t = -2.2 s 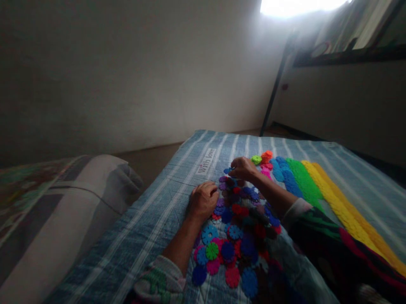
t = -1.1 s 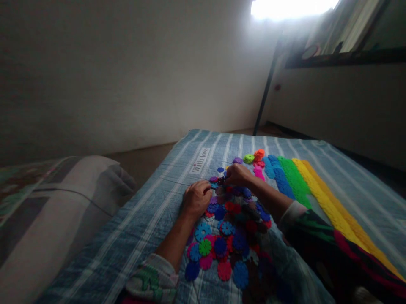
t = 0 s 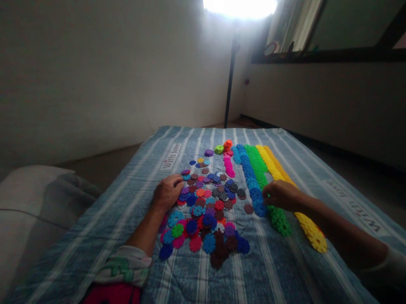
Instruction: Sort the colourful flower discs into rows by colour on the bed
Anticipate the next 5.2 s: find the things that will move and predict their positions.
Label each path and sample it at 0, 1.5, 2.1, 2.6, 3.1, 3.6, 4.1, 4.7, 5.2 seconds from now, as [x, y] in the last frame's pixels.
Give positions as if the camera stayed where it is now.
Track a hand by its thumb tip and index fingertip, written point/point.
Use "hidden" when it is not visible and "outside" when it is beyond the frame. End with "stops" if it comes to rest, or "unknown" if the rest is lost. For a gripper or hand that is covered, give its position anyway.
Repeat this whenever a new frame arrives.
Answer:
light blue flower disc: [176, 217] hidden [241, 193] [263, 208] [261, 210] stops
left hand: [182, 183]/[185, 181] [176, 182]/[182, 179] [177, 181]/[183, 178] [178, 181]/[182, 178] [175, 181]/[179, 177] [174, 179]/[178, 175] [176, 180]/[180, 177] stops
right hand: [265, 202]/[265, 203] [178, 217]/[175, 217] [245, 194]/[245, 199] [265, 204]/[262, 207] [231, 210]/[229, 214] [199, 212]/[201, 211] [203, 209]/[203, 211] [214, 201]/[210, 200] [217, 199]/[206, 202]

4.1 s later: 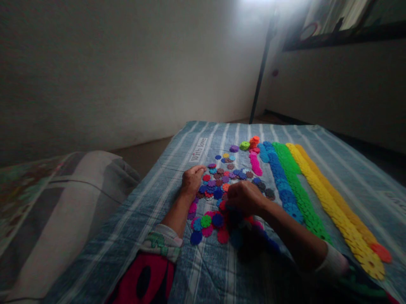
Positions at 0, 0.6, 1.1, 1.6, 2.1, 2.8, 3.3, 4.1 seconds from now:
right hand: [229, 201]/[229, 203] [240, 195]/[235, 193] [243, 193]/[231, 194] [243, 188]/[235, 189] [242, 196]/[234, 195] [246, 182]/[239, 183] [269, 158]/[264, 157] unknown

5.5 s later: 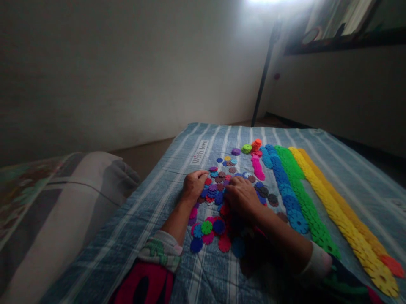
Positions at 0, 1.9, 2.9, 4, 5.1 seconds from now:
right hand: [226, 195]/[227, 194] [230, 157]/[231, 155] [270, 164]/[267, 163] [269, 167]/[267, 164] [213, 176]/[217, 174]

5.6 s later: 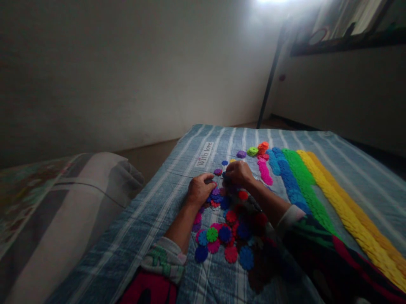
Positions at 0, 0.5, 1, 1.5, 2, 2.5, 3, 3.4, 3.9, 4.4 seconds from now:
right hand: [228, 174]/[225, 173] [230, 170]/[227, 170] [231, 170]/[227, 172] [219, 184]/[215, 186] [219, 191]/[214, 188] [237, 176]/[234, 174] [280, 172]/[274, 170] [281, 171]/[277, 168] [279, 173]/[276, 169] [255, 193]/[255, 197]

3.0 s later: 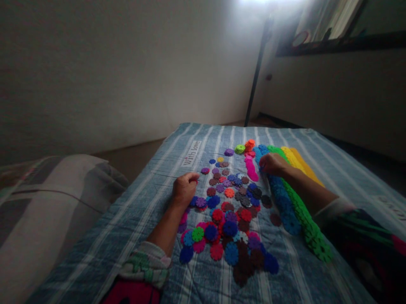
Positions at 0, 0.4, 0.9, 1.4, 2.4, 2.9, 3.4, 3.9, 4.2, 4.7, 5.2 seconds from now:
right hand: [266, 169]/[260, 168] [267, 168]/[263, 165] [264, 170]/[262, 167] [241, 192]/[241, 195] [240, 212]/[231, 212] [237, 216]/[230, 214] [223, 214]/[221, 217] [216, 217]/[209, 213] [217, 220]/[212, 217] [224, 204]/[223, 203] [265, 171]/[264, 171]

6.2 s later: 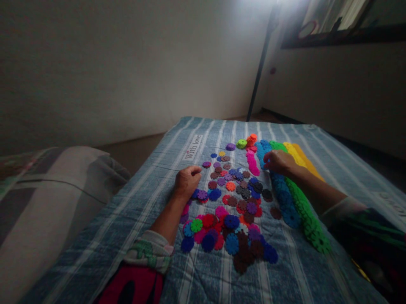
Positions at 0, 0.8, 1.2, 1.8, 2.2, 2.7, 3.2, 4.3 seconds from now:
left hand: [199, 174]/[203, 170] [199, 175]/[203, 170] [199, 175]/[203, 170] [200, 174]/[203, 170] [205, 175]/[209, 171] [208, 176]/[210, 171] [208, 177]/[211, 173] [207, 178]/[211, 174]
right hand: [266, 166]/[265, 165] [219, 195]/[213, 190] [218, 192]/[211, 193] [237, 199]/[238, 202] [259, 238]/[257, 247] [250, 229]/[251, 234] [249, 212]/[248, 216] [236, 217]/[234, 210]

